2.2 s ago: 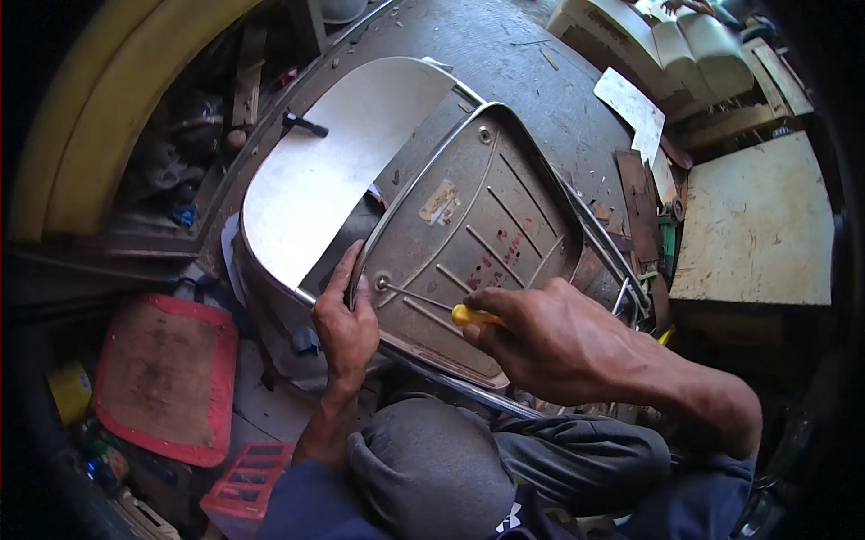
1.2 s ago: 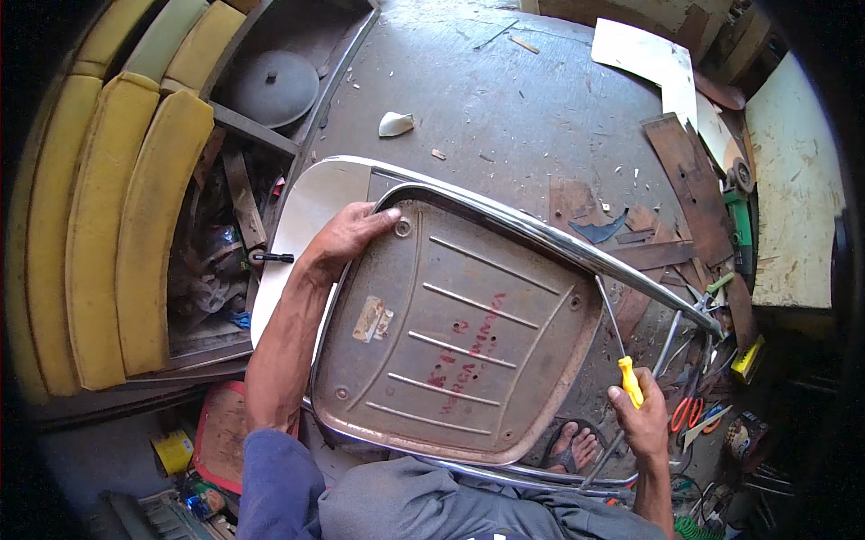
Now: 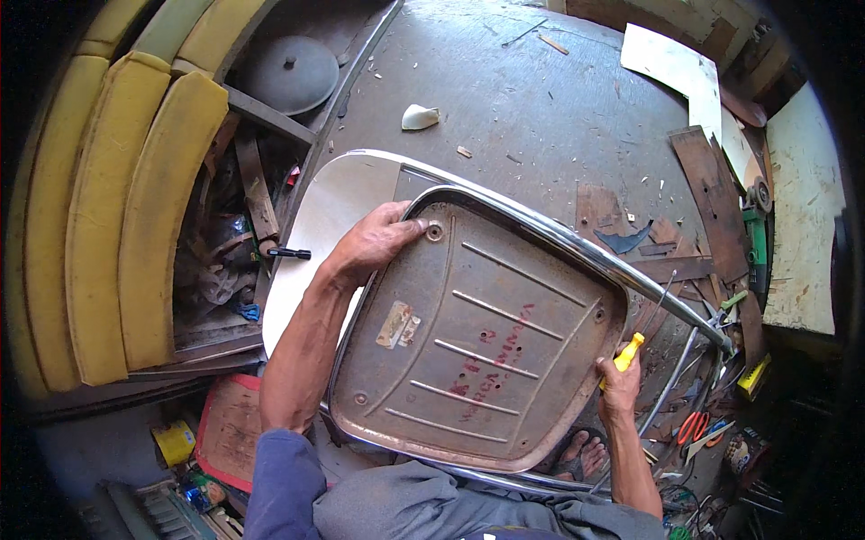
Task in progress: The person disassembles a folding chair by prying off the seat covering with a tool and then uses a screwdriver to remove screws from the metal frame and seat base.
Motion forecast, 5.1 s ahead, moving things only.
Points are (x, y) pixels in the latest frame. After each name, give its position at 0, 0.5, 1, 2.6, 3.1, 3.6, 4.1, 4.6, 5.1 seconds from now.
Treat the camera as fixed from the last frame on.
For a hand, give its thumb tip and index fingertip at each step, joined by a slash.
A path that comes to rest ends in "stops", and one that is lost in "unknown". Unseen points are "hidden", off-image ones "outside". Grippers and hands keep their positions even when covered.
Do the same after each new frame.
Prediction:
metal folding chair: (476, 331) (486, 336) (516, 336) (472, 280) (455, 268) (419, 313) (396, 336) (366, 349) (384, 355)
yellow-handled screwdriver: (637, 340) (647, 352) (696, 401) (680, 240) (694, 292) (705, 419) (344, 358) (374, 379) (431, 446)
small metal screw: hidden hidden hidden hidden hidden hidden hidden (298, 362) (286, 377)
left hand: (428, 221)/(437, 227) (416, 223)/(423, 226) (378, 206)/(377, 203) (253, 332)/(219, 294) (259, 319)/(236, 294) (284, 331)/(242, 294) (304, 364)/(236, 343) (296, 357)/(280, 365) (294, 358)/(280, 367)
right hand: (600, 361)/(618, 349) (641, 356)/(634, 354) (690, 403)/(696, 402) (670, 236)/(677, 237) (685, 233)/(688, 234) (735, 369)/(739, 347) (296, 375)/(303, 355) (374, 415)/(366, 357) (470, 463)/(428, 452)

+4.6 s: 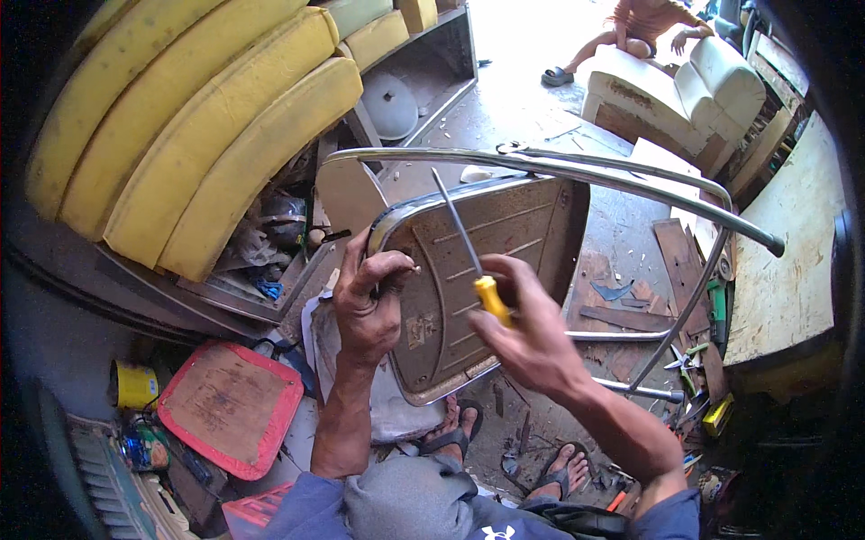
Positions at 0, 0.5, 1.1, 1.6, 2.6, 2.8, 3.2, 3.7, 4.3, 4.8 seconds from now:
yellow-handled screwdriver: (484, 281) (516, 334) (516, 342) (518, 334) (515, 344) (516, 344) (517, 335) (502, 337) (503, 330) (505, 323)
small metal screw: (415, 269) (410, 269) (410, 272) (410, 271) (411, 268) (411, 268) (413, 250) (409, 257) (433, 250) (444, 245)
left hand: (404, 272)/(411, 259) (403, 272)/(405, 264) (401, 274)/(407, 261) (396, 280)/(407, 264) (396, 276)/(408, 261) (398, 273)/(408, 259) (401, 266)/(409, 242) (394, 261)/(375, 234) (403, 257)/(385, 235) (411, 260)/(391, 234)
right hand: (473, 312)/(481, 265) (536, 361)/(523, 325) (532, 367)/(518, 328) (539, 360)/(523, 326) (527, 355)/(514, 335) (527, 353)/(513, 332) (527, 351)/(515, 328) (512, 352)/(503, 328) (517, 350)/(504, 316) (524, 344)/(514, 306)

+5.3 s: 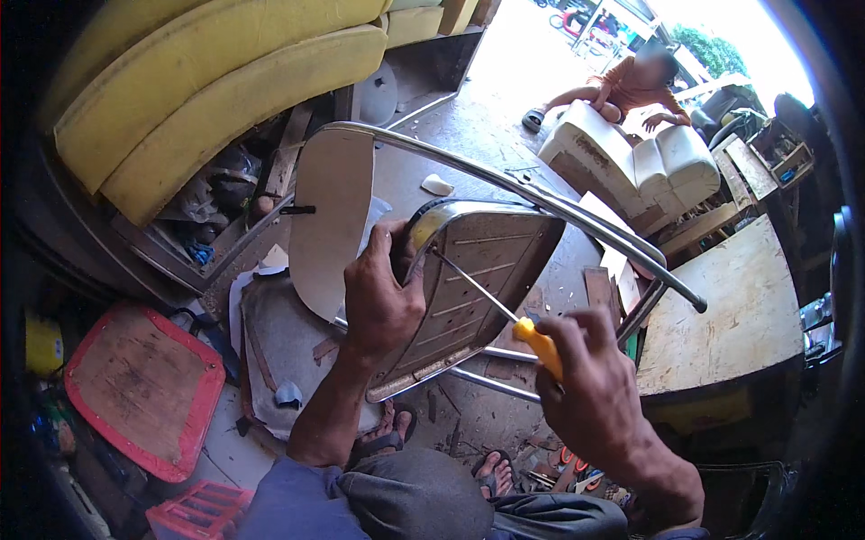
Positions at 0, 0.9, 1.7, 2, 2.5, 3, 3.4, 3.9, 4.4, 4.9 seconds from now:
metal folding chair: (473, 283) (465, 282) (473, 282) (466, 280) (466, 282) (464, 280) (475, 282) (483, 291) (517, 281) (578, 301)
yellow-handled screwdriver: (520, 325) (515, 319) (526, 312) (521, 309) (513, 315) (551, 314) (592, 333) (600, 351) (645, 360) (643, 374)
small metal screw: (437, 251) (433, 249) (446, 249) (439, 246) (437, 248) (444, 219) (449, 195) stops
left hand: (420, 256)/(409, 229) (417, 258)/(405, 225) (421, 256)/(408, 223) (421, 255)/(409, 220) (419, 253)/(408, 223) (409, 237)/(401, 206) (407, 183)/(400, 166) (421, 147)/(405, 127) (574, 120)/(570, 100) (626, 164)/(621, 149)
right hand: (544, 354)/(551, 316) (538, 345)/(541, 322) (535, 350)/(542, 317) (535, 352)/(546, 310) (528, 355)/(535, 318) (565, 359)/(572, 324) (589, 340)/(599, 337) (583, 363)/(586, 361) (630, 353)/(636, 351) (625, 397)/(629, 394)

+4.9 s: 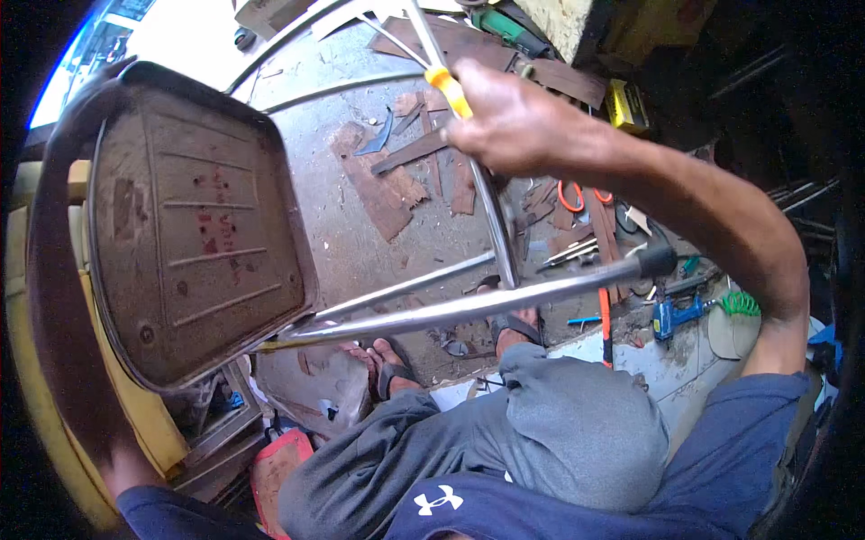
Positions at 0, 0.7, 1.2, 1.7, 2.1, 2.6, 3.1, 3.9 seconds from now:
metal folding chair: (205, 227) (234, 205) (174, 156) (257, 120) (241, 113) (268, 92) (264, 109) (295, 91)
yellow-handled screwdriver: (437, 74) (491, 106) (408, 37) (456, 53) (449, 35) (491, 33) (492, 32) (484, 30)
left hand: (132, 97)/(141, 76) (125, 278)/(100, 277) (119, 191)/(114, 171) (168, 71)/(184, 76) (221, 240)/(196, 234) (271, 132)/(245, 138) (227, 179)/(203, 166) (215, 134)/(181, 137)
right hand: (449, 131)/(468, 110) (485, 149)/(492, 131) (400, 81)/(411, 58) (437, 34)/(426, 50) (439, 39)/(440, 46) (462, 16)/(473, 21) (463, 43)/(479, 60) (456, 37)/(456, 35)

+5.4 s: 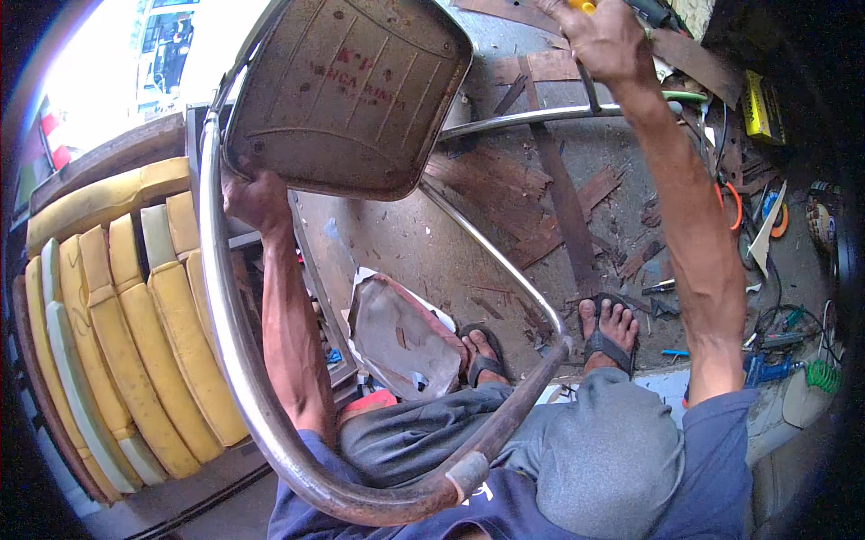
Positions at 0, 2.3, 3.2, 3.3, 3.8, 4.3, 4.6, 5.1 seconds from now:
metal folding chair: (351, 94) (336, 105) (327, 111) (324, 125) (330, 126) (329, 116) (328, 114) (345, 70)
yellow-handled screwdriver: (581, 5) (413, 123) (638, 261) (638, 264) (633, 298) (631, 298) (630, 296) (684, 349)
left hand: (247, 156)/(225, 147) (254, 168)/(239, 151) (263, 129)/(243, 134) stops
right hand: outside (426, 151)/(440, 138) (640, 224)/(625, 230) (651, 231)/(637, 238) (625, 305)/(635, 309) (619, 304)/(633, 308) (619, 304)/(632, 308) (672, 360)/(682, 359)

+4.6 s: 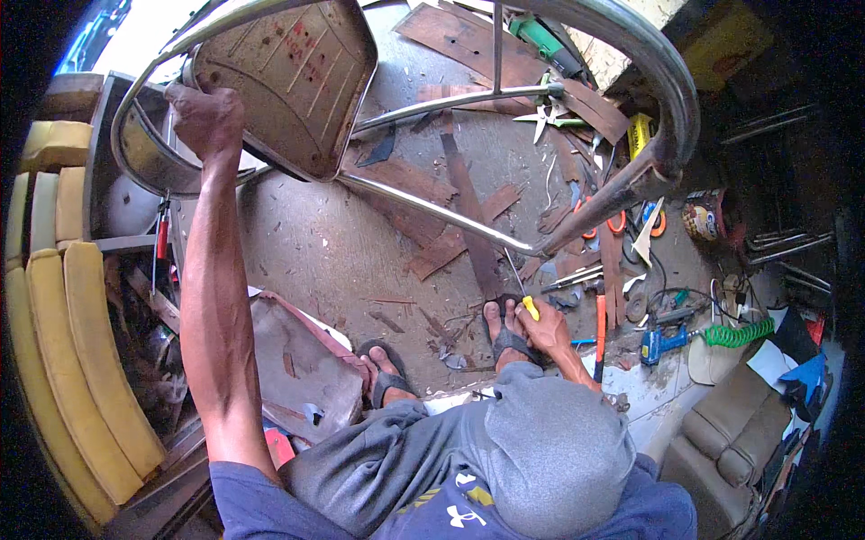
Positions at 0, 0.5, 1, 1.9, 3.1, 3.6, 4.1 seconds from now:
metal folding chair: (291, 81) (308, 52) (307, 55) (283, 117) (283, 117) (268, 87) (242, 145)
yellow-handled screwdriver: (527, 301) (584, 341) (611, 363) (550, 332) (579, 290) (534, 268) (585, 310)
left hand: (211, 89)/(185, 89) (202, 91)/(173, 91) (200, 87)/(176, 90) (281, 290)/(292, 266) (298, 278)/(291, 247) (241, 114)/(214, 115) (216, 190)/(198, 173)
right hand: (519, 308)/(529, 313) (577, 351)/(583, 351) (606, 366)/(609, 367) (551, 345)/(557, 334) (565, 300)/(570, 292) (508, 286)/(499, 260) (573, 308)/(563, 279)

